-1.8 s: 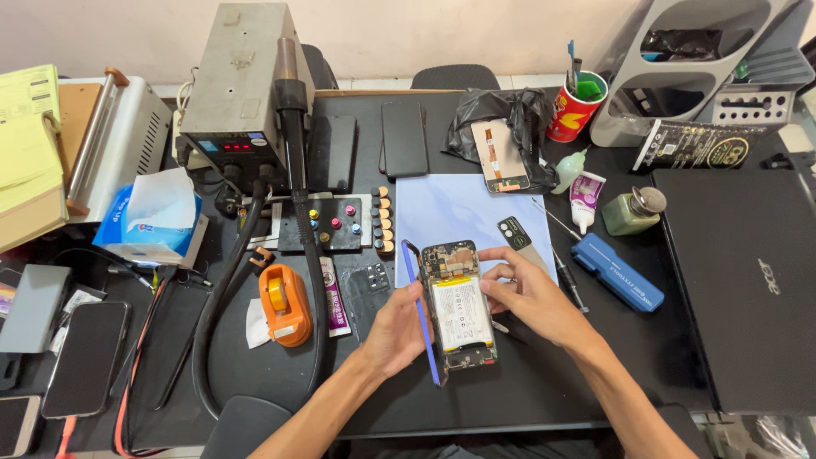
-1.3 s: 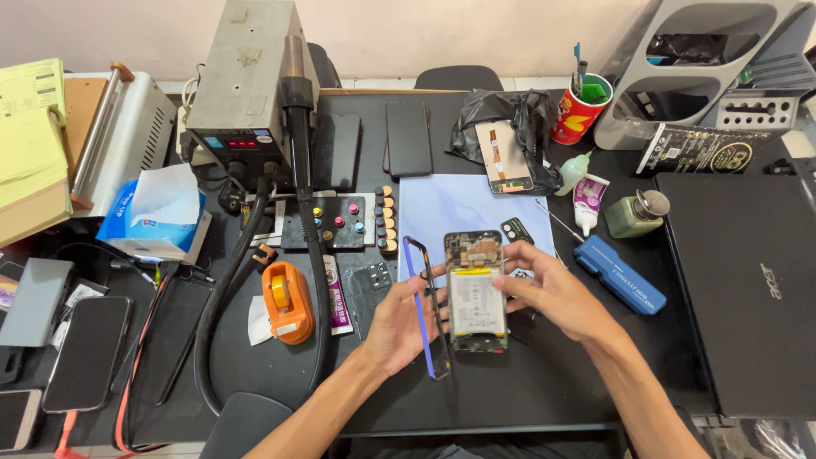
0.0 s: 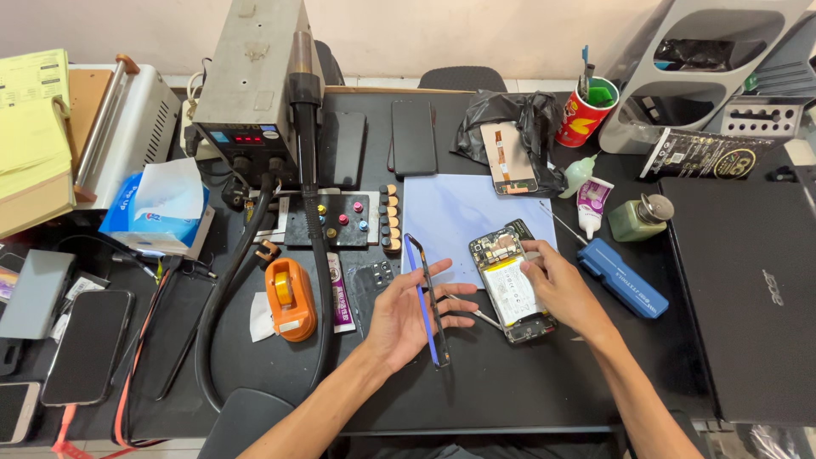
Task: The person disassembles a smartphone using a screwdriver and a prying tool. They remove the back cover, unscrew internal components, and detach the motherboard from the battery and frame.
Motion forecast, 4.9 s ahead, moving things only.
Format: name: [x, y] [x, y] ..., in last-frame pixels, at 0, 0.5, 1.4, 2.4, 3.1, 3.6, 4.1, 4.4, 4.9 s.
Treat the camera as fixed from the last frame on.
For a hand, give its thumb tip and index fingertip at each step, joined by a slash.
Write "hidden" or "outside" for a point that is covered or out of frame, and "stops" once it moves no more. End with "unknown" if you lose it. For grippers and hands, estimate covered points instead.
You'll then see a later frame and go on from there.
blue phone frame: [427, 301] [427, 295] [410, 281] [427, 159] [472, 156] [458, 158] stops
stack of black phone screens: [412, 138] [412, 138] [412, 138] [412, 138] [412, 138] [412, 138] [409, 130] [403, 127] [381, 133]
left hand: [418, 271]/[451, 261] [419, 270]/[460, 263] [416, 264]/[428, 248] [409, 259]/[432, 252] [420, 263]/[443, 260] [425, 264]/[447, 264] [433, 265]/[450, 265] [442, 271]/[453, 268] [456, 279]/[460, 280]
right hand: [522, 264]/[520, 247] [493, 291]/[529, 234] [457, 314]/[451, 313] [448, 186]/[445, 192] [484, 185]/[488, 178] [450, 173]/[465, 150] [382, 147]/[423, 114] [372, 144]/[413, 101] [362, 148]/[398, 108]

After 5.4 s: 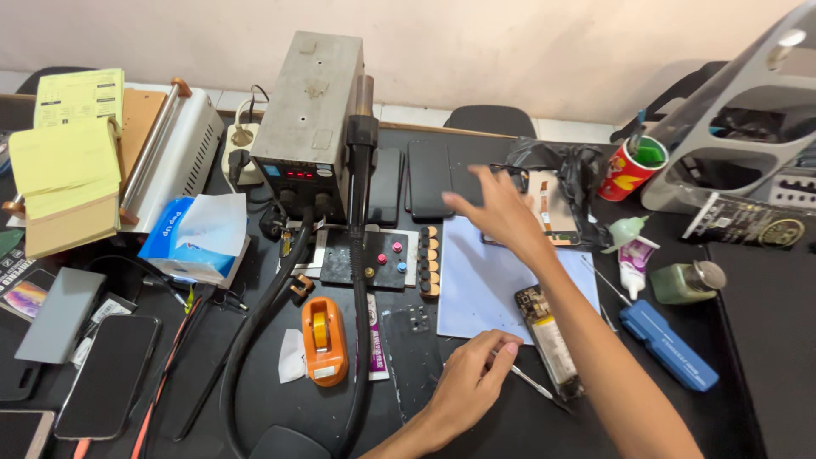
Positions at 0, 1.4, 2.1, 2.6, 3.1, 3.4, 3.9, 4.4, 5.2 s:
opened smartphone body with battery: [549, 343] [534, 361] [507, 382] [518, 407] [517, 407] [516, 413] [516, 414] [519, 422] [523, 427]
phone motherboard: [533, 303] [489, 317] [477, 319] [504, 347] [501, 345] [501, 350] [511, 353] [516, 359] [522, 370]
left hand: [511, 346]/[516, 343] [529, 376]/[527, 343] [495, 331]/[536, 370] [509, 347]/[540, 389] [502, 345]/[535, 383] [511, 353]/[536, 395] [510, 351]/[539, 402] [520, 362]/[538, 406] [519, 362]/[545, 417]
right hand: [446, 201]/[473, 171] [524, 409]/[571, 355] [567, 371]/[570, 362] [538, 387]/[544, 374] [534, 392]/[539, 374] [538, 389]/[541, 376] [534, 392]/[536, 377] [532, 394]/[535, 381] [552, 381]/[560, 371]

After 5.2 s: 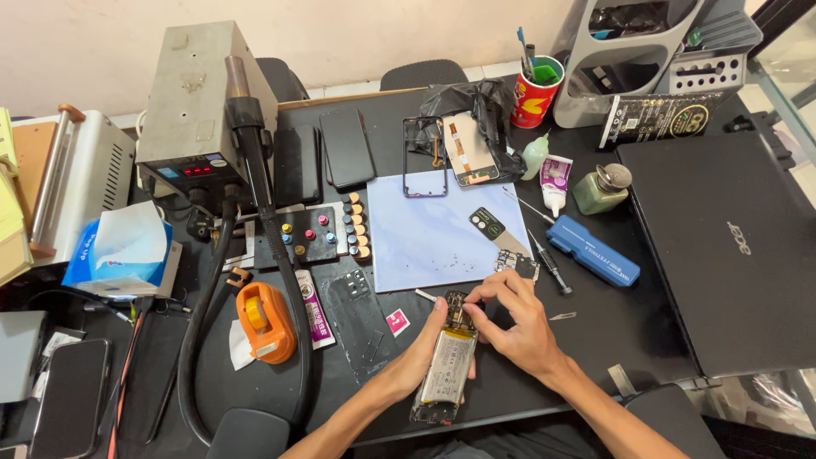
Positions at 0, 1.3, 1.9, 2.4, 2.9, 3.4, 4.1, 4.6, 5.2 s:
opened smartphone body with battery: [446, 360] [443, 353] [424, 332] [427, 332] [428, 336] [433, 309] [412, 293] stops
phone motherboard: [460, 311] [452, 300] [454, 239] [334, 164] [398, 155] [430, 181] [427, 187] stops
left hand: [435, 302]/[475, 347] [423, 289]/[470, 334] [392, 274]/[462, 308] [418, 286]/[459, 305] [431, 324]/[463, 305] [429, 295]/[448, 288] [432, 300]/[418, 248] stops
right hand: [467, 312]/[473, 301] [472, 321]/[476, 299] [462, 256]/[476, 235] [339, 159]/[341, 145] [411, 148]/[411, 137] [446, 183]/[452, 166] [482, 304]/[476, 287] [464, 323]/[453, 304] [467, 322]/[463, 311]

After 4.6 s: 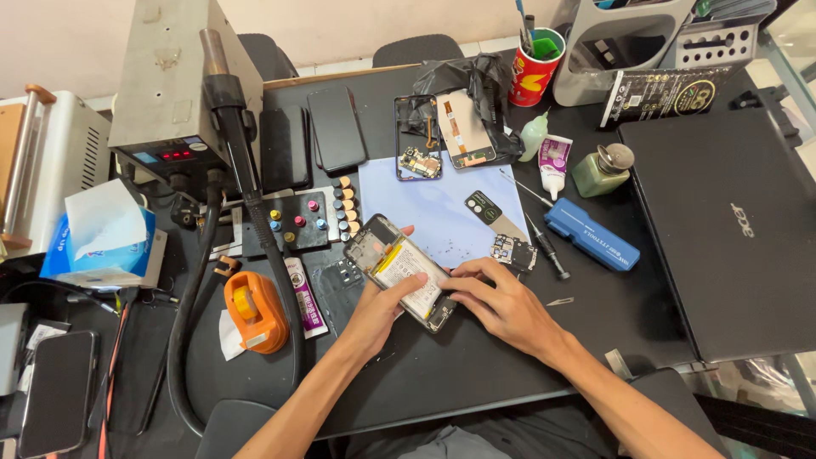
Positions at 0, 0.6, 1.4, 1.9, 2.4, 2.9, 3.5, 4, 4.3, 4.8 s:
opened smartphone body with battery: [403, 274] [405, 274] [405, 276] [388, 267] [390, 267] [401, 274] [404, 275] [396, 272] [392, 270] [402, 275]
left hand: [423, 277]/[410, 229] [421, 277]/[411, 232] [422, 281]/[417, 230] [407, 276]/[397, 218] [413, 274]/[400, 221] [423, 285]/[419, 230] [427, 285]/[422, 233] [410, 278]/[408, 221] [410, 278]/[406, 221] [419, 287]/[423, 226]
right hand: [456, 302]/[444, 282] [458, 301]/[455, 289] [470, 283]/[463, 274] [467, 290]/[463, 280] [461, 292]/[454, 278] [457, 296]/[459, 293] [457, 299]/[461, 298] [462, 298]/[460, 289] [449, 317]/[446, 293] [443, 323]/[444, 303]

